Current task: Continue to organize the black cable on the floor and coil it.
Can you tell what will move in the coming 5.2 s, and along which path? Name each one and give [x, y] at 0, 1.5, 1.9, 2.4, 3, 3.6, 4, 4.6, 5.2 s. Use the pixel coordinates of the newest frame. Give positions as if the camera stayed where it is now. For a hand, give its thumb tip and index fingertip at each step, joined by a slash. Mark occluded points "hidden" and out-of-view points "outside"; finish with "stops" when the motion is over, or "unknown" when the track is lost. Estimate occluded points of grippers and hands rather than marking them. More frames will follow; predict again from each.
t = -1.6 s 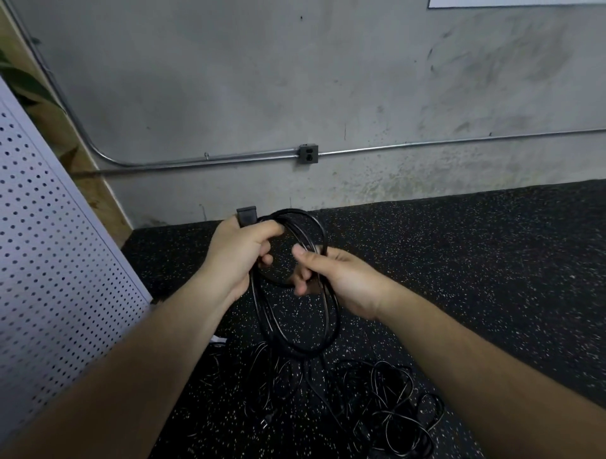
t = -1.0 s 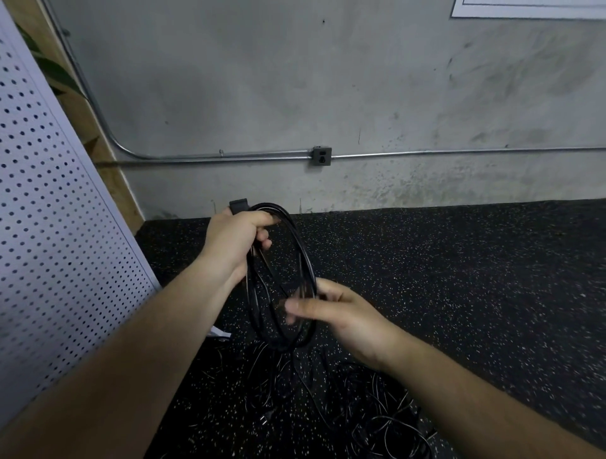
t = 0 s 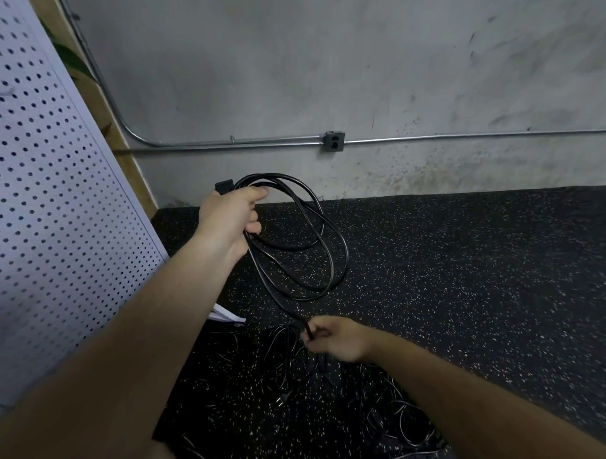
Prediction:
black power cable: [294, 241] [323, 271] [335, 265] [331, 243] [304, 210] [277, 232] [291, 249] [304, 243] [305, 248]
left hand: [269, 192]/[250, 190] [331, 225]/[329, 231] [346, 230]/[344, 227] [318, 196]/[308, 210] [285, 153]/[280, 177] [268, 172]/[260, 193] [300, 193]/[286, 207] [323, 188]/[321, 215] [326, 210]/[312, 217]
right hand: [307, 342]/[305, 342] [348, 226]/[333, 218] [338, 222]/[339, 200] [341, 231]/[338, 238] [321, 320]/[317, 282] [351, 272]/[337, 275] [346, 234]/[347, 227] [310, 247]/[318, 239] [344, 226]/[339, 232]

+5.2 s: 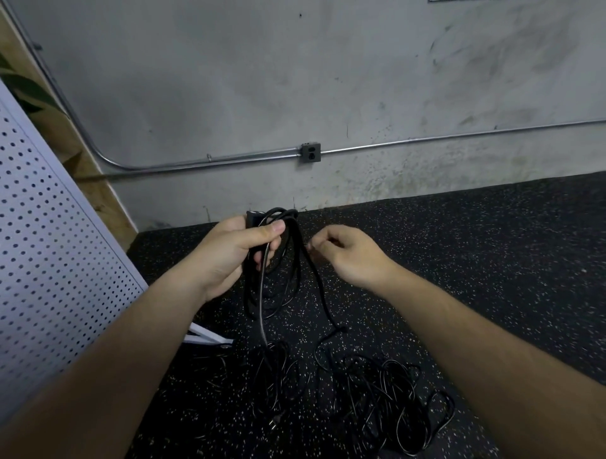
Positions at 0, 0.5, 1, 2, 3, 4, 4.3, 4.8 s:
black power cable: [275, 267] [284, 289] [292, 286] [304, 259] [269, 245] [320, 289] [317, 274] [262, 267]
left hand: [290, 227]/[278, 236] [306, 244]/[299, 247] [311, 240]/[308, 250] [296, 215]/[286, 232] [256, 197]/[250, 210] [335, 244]/[320, 262] [318, 227]/[313, 237] [268, 215]/[270, 230]
right hand: [314, 240]/[310, 247] [298, 220]/[312, 246] [310, 236]/[302, 244] [317, 236]/[325, 230] [294, 327]/[297, 331] [312, 258]/[331, 240] [344, 235]/[354, 240] [370, 201]/[382, 220]

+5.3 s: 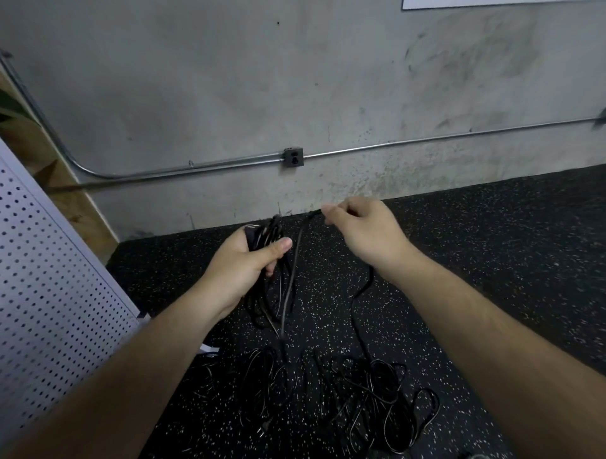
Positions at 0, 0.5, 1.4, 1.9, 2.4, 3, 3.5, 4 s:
black power cable: [271, 279] [288, 278] [261, 271] [242, 254] [280, 267] [302, 272] [299, 286] [277, 272]
left hand: [293, 239]/[278, 250] [284, 215]/[259, 240] [255, 209]/[256, 229] [230, 201]/[231, 217] [298, 249]/[293, 253] [302, 248]/[296, 251] [284, 235]/[255, 249] [250, 226]/[243, 230]
right hand: [328, 203]/[329, 224] [292, 253]/[307, 219] [300, 225]/[305, 241] [359, 276]/[360, 295] [329, 234]/[321, 233] [299, 217]/[299, 225] [285, 255]/[286, 253] [277, 250]/[299, 265]

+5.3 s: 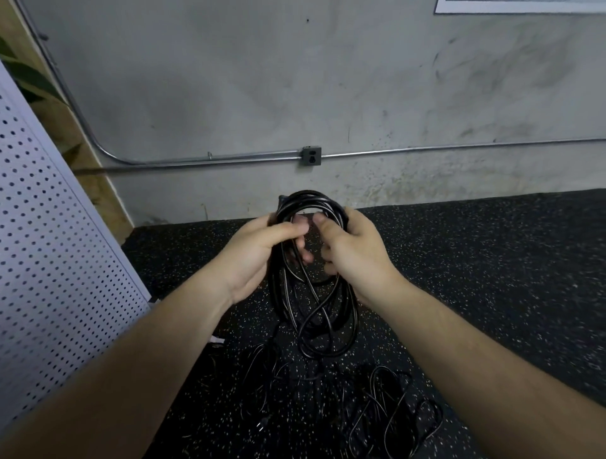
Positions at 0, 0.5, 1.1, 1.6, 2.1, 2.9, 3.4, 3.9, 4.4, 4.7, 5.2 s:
black power cable: [312, 274] [284, 239] [216, 214] [208, 227] [305, 287] [274, 245] [272, 231] [283, 228] [273, 221] [233, 213] [291, 258]
left hand: [309, 231]/[311, 224] [262, 181]/[254, 191] [168, 163]/[169, 168] [209, 181]/[196, 179] [335, 251]/[319, 230] [259, 191]/[248, 207] [257, 183]/[250, 197] [266, 179]/[255, 206] [230, 165]/[226, 193] [193, 164]/[192, 180] [309, 222]/[301, 226]
right hand: [318, 214]/[316, 222] [292, 276]/[294, 251] [246, 353]/[259, 364] [289, 306]/[297, 313] [324, 217]/[336, 221] [339, 262]/[340, 283] [326, 194]/[313, 209] [327, 214]/[321, 221] [325, 249]/[314, 272] [329, 335]/[328, 336] [295, 255]/[302, 252]

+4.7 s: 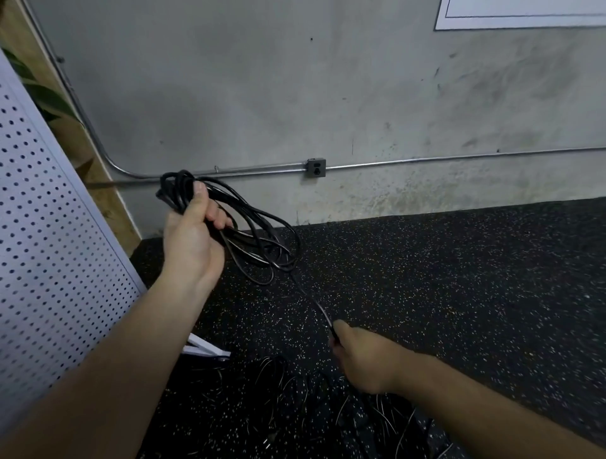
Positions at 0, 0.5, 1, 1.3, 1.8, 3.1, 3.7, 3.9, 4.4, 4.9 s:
black power cable: [241, 229] [300, 274] [318, 297] [311, 298] [249, 249] [264, 258] [305, 299] [311, 311] [255, 246] [228, 238]
left hand: [203, 183]/[203, 198] [318, 238]/[309, 242] [316, 225]/[331, 254] [323, 254]/[287, 253] [228, 198]/[210, 210] [277, 212]/[266, 230] [322, 245]/[317, 260] [333, 243]/[310, 266] [224, 184]/[210, 206] [193, 189]/[181, 216]
right hand: [337, 350]/[337, 351] [304, 272]/[311, 268] [305, 242]/[327, 258] [322, 242]/[346, 247] [349, 260]/[345, 285] [286, 300]/[284, 299] [307, 260]/[326, 253] [316, 246]/[333, 242] [349, 253]/[348, 269] [299, 327]/[293, 332]

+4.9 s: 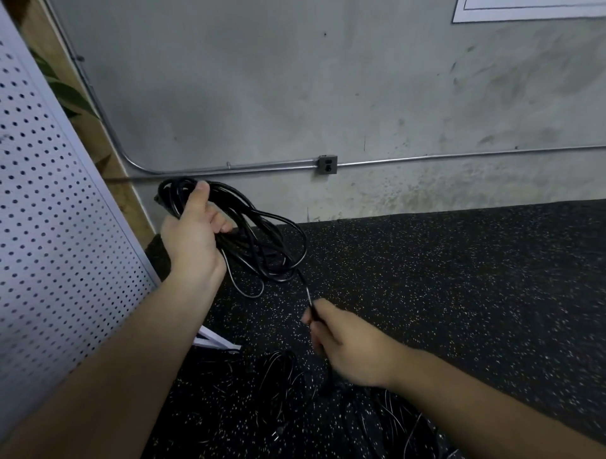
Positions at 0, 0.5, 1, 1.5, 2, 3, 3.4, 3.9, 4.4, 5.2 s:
black power cable: [241, 232] [277, 254] [335, 306] [310, 267] [275, 241] [322, 282] [345, 288] [358, 314] [393, 310] [388, 299]
left hand: [208, 183]/[196, 209] [293, 217]/[277, 226] [356, 275]/[346, 259] [303, 213]/[284, 228] [257, 200]/[243, 203] [331, 244]/[310, 251] [343, 282]/[341, 268] [367, 297]/[395, 300] [422, 339]/[419, 319] [373, 301]/[408, 296]
right hand: [310, 321]/[304, 326] [299, 334]/[306, 323] [334, 256]/[348, 246] [364, 247]/[360, 269] [320, 309]/[317, 327] [343, 289]/[327, 257] [351, 266]/[363, 245] [376, 257]/[365, 242] [393, 257]/[392, 249] [408, 252]/[407, 245]

